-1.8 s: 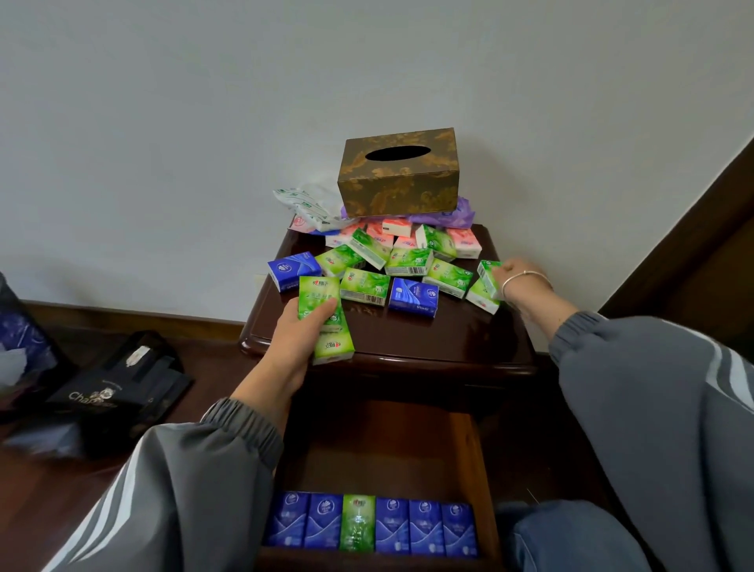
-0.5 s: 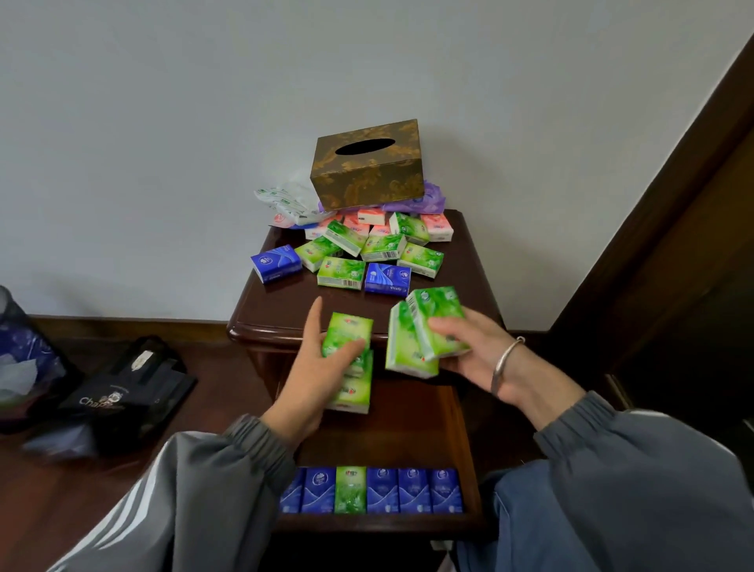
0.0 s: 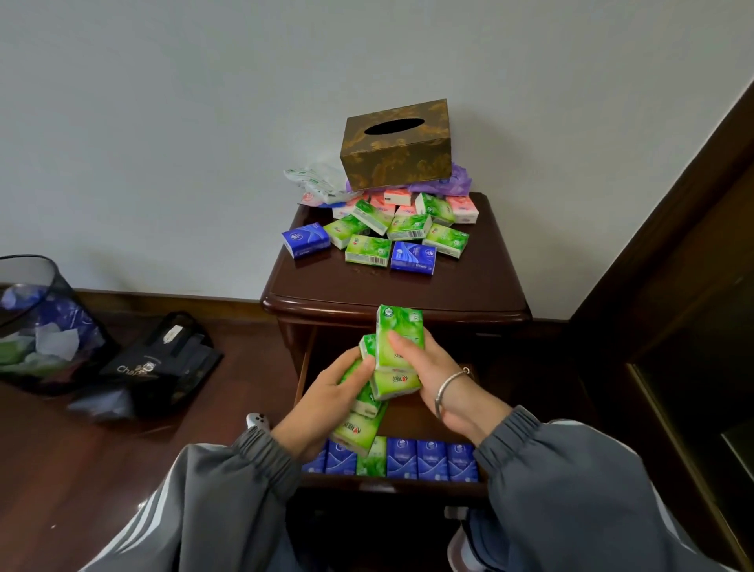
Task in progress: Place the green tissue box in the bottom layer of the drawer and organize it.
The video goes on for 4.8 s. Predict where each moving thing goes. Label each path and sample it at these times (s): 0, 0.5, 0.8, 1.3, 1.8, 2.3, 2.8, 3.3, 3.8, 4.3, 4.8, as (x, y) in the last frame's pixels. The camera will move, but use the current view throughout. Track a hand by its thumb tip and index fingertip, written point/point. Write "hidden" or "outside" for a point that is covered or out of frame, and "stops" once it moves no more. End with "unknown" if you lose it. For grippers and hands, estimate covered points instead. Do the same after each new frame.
first pair of green tissue packs: (359, 415) (309, 408) (246, 401) (256, 401) (268, 397) (302, 382) (322, 380) (323, 384) (361, 395) (357, 409) (346, 409)
second pair of green tissue packs: (397, 348) (358, 372) (345, 398) (335, 401) (317, 406) stops
left hand: (375, 356)/(388, 347) (300, 362)/(317, 360) (225, 383)/(215, 371) (238, 380)/(229, 366) (257, 377)/(241, 369) (294, 371)/(296, 357) (297, 380)/(297, 364) (318, 383)/(322, 380) (298, 390)/(291, 384) (310, 411)/(306, 414) (309, 412)/(304, 413)
right hand: (386, 334)/(384, 325) (362, 372)/(349, 357) (341, 401)/(346, 389) (335, 395)/(356, 387) (331, 405)/(338, 401) (318, 395)/(314, 386) (338, 361)/(335, 352) (317, 362)/(325, 356) (365, 387)/(365, 388) (359, 398)/(371, 390) (349, 412)/(366, 391)

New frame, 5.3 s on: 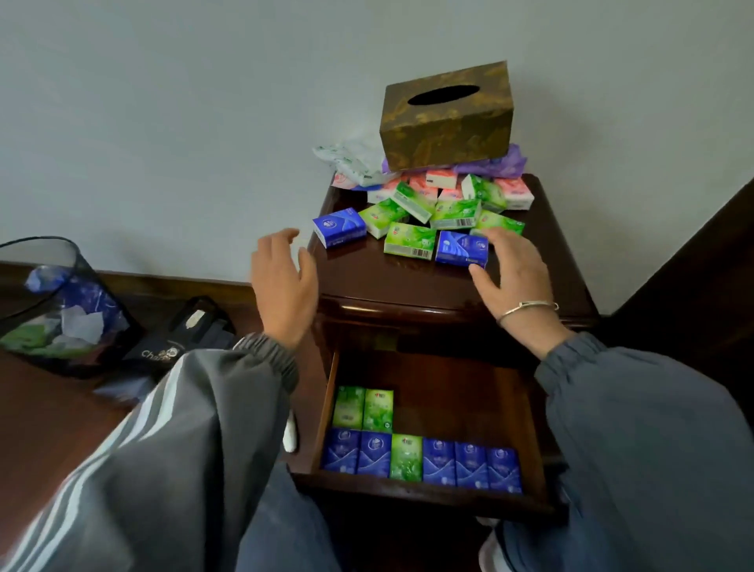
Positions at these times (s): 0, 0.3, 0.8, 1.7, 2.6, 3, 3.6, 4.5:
blue tissue pack: (339, 226) (351, 222) (336, 245) (381, 300) (337, 255) stops
blue tissue pack: (462, 249) (464, 260) (469, 272) (391, 330) (349, 280) stops
green tissue pack: (410, 241) (410, 241) (410, 241) (410, 241) (410, 241) (399, 238) (507, 230) (495, 250)
green tissue pack: (500, 224) (500, 224) (500, 224) (500, 224) (494, 241) (493, 241) (493, 241) (507, 266)
left hand: (300, 249)/(293, 232) (344, 221)/(333, 208) (349, 255)/(319, 242) (393, 283)/(418, 303) (339, 240)/(348, 249) (338, 241)/(345, 248) stops
right hand: (475, 263)/(487, 231) (475, 290)/(483, 261) (470, 292)/(491, 259) (382, 334)/(411, 293) (499, 260)/(509, 241) (398, 249)/(400, 221) (498, 248)/(506, 210) (483, 266)/(491, 240)

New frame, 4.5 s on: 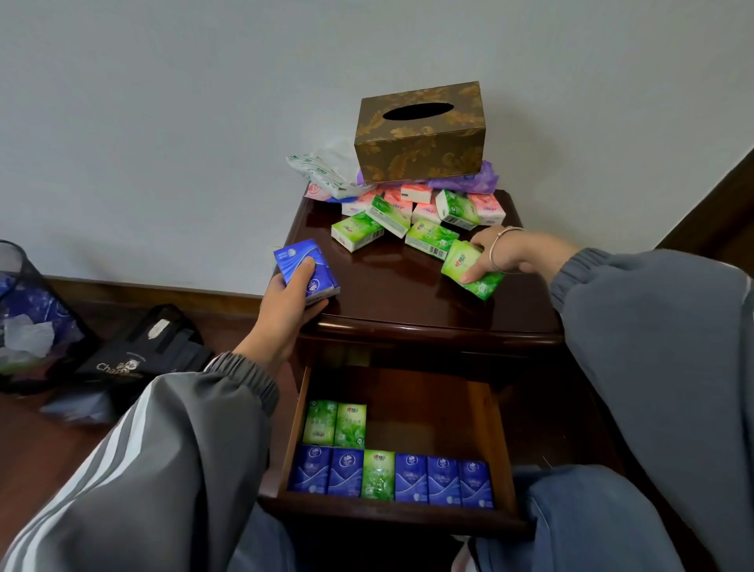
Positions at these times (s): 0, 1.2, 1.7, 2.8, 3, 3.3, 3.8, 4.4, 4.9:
blue tissue pack: (306, 270) (332, 406) (330, 412) (359, 429) (375, 429) (365, 419) (341, 417) (339, 429) (341, 432)
green tissue pack: (469, 267) (448, 420) (464, 434) (471, 424) stops
green tissue pack: (378, 474) (378, 474) (378, 474) (415, 398) (422, 410) (442, 407) (429, 419) (437, 403) (437, 410)
left hand: (309, 258)/(313, 263) (338, 399)/(336, 396) (338, 402)/(334, 403) (367, 419)/(351, 405) (385, 420)/(364, 403) (376, 413)/(351, 396) (352, 412)/(338, 409) (349, 422)/(334, 417) (351, 425)/(336, 419)
right hand: (457, 284)/(465, 257) (438, 427)/(459, 391) (450, 426)/(453, 402) (407, 403)/(427, 389) (413, 412)/(447, 400) (432, 406)/(462, 389) (421, 426)/(429, 413) (427, 415)/(433, 382) (437, 423)/(417, 384)

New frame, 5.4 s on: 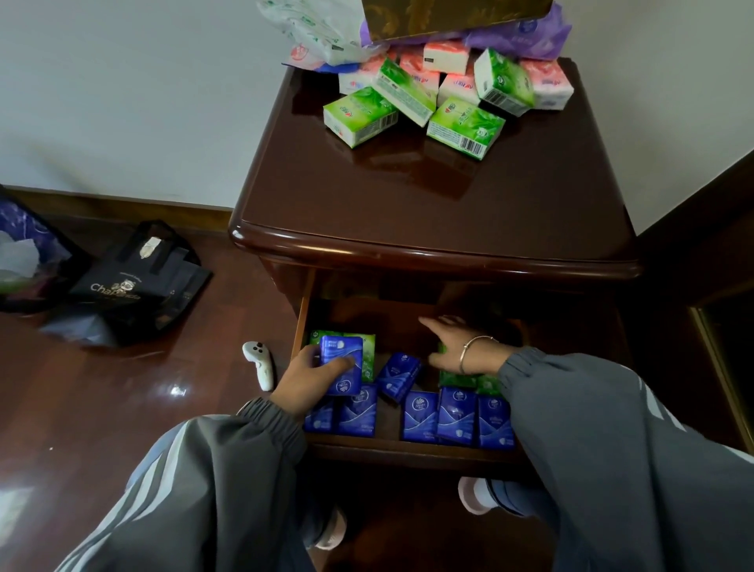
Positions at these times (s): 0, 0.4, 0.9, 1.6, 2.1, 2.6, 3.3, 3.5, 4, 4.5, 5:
blue tissue pack: (342, 364) (341, 366) (386, 372) (398, 396) (392, 411) stops
blue tissue pack: (398, 376) (394, 375) (426, 406) (436, 415) (443, 399) (425, 404) (424, 411) stops
green tissue pack: (360, 116) (360, 116) (360, 116) (360, 116) (360, 116) (360, 116) (360, 116) (360, 116) (360, 116) (364, 121) (429, 80)
left hand: (352, 358)/(336, 351) (350, 359)/(332, 349) (397, 368)/(379, 339) (412, 394)/(382, 352) (406, 412)/(390, 378) (385, 392)/(389, 355) (411, 394)/(413, 362) (394, 344)/(407, 327) (348, 161)/(323, 127) (374, 119)/(335, 118) (438, 78)/(420, 78)
right hand: (424, 359)/(419, 316) (390, 376)/(388, 349) (422, 400)/(417, 376) (425, 407)/(427, 383) (436, 389)/(437, 372) (423, 389)/(427, 373) (448, 397)/(434, 372) (471, 341)/(454, 330) (525, 199)/(536, 171) stops

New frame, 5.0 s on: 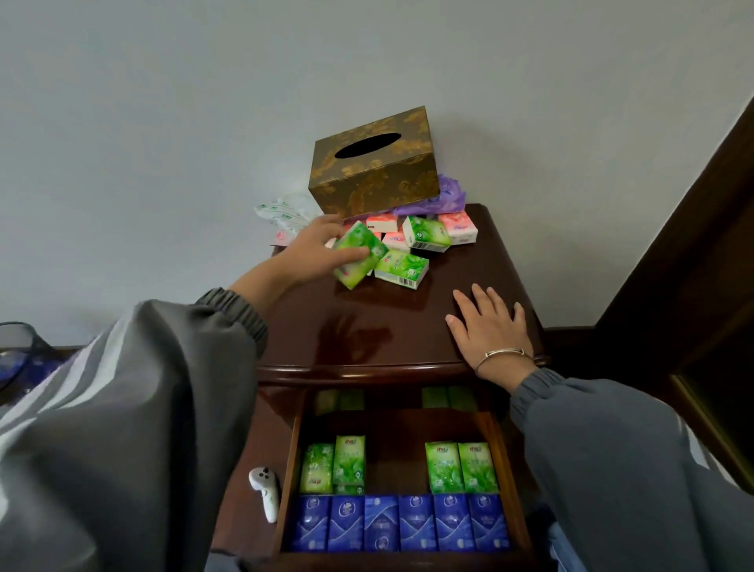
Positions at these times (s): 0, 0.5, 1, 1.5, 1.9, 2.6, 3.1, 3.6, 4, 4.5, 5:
green tissue pack: (359, 254) (357, 306) (349, 294) (318, 301) (309, 297) (299, 294) (295, 293) (235, 358) (268, 463) (273, 452) (271, 450)
green tissue pack: (352, 257) (352, 257) (354, 260) (300, 273) (290, 269) (277, 269) (272, 271) (204, 335) (243, 437) (250, 427) (248, 429)
green tissue pack: (402, 269) (402, 269) (402, 269) (402, 269) (402, 269) (402, 269) (388, 277) (381, 411) (379, 453) (377, 460) (390, 467)
green tissue pack: (426, 233) (426, 233) (426, 233) (423, 231) (424, 235) (410, 259) (403, 255) (431, 399) (409, 433) (446, 438) (447, 429)
left hand: (365, 251)/(358, 249) (366, 301)/(348, 290) (361, 289)/(353, 270) (321, 287)/(318, 291) (313, 285)/(310, 290) (299, 280)/(300, 287) (296, 280)/(294, 282) (230, 350)/(227, 363) (269, 454)/(266, 466) (274, 441)/(274, 453) (272, 440)/(274, 447)
right hand: (451, 314)/(458, 288) (451, 315)/(460, 290) (452, 316)/(459, 290) (423, 242)/(425, 213) (425, 252)/(421, 218) (435, 250)/(392, 243) (384, 279)/(408, 253) (397, 438)/(421, 409) (385, 461)/(412, 450) (376, 451)/(407, 413) (397, 460)/(398, 438)

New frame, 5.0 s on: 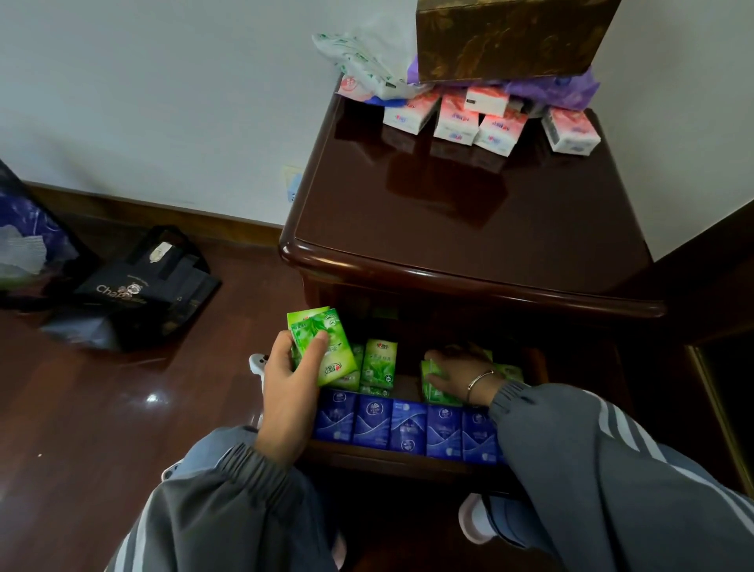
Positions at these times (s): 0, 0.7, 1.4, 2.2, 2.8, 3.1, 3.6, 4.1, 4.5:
green tissue pack: (324, 346) (324, 348) (344, 359) (443, 435) (407, 401) (425, 361) (408, 360) (409, 371) (407, 380)
green tissue pack: (304, 318) (305, 321) (345, 366) (395, 421) (394, 430) (412, 383) hidden hidden hidden
green tissue pack: (438, 383) (449, 393) (449, 393) (449, 393) (449, 393) (449, 393) (449, 393) hidden hidden
green tissue pack: (477, 355) (478, 393) hidden hidden hidden hidden hidden hidden hidden
left hand: (326, 335)/(324, 343) (323, 334)/(324, 341) (346, 344)/(346, 347) (384, 376)/(402, 384) (411, 419)/(386, 380) (334, 376)/(322, 366) (335, 391)/(327, 389) (337, 392)/(323, 376) (338, 392)/(320, 372)
right hand: (426, 375)/(425, 353) (462, 368)/(466, 355) (409, 370)/(404, 360) (440, 402)/(420, 392) (403, 399)/(405, 390) (423, 353)/(440, 344) (405, 353)/(426, 329) (407, 361)/(415, 338) (394, 346)/(400, 325)

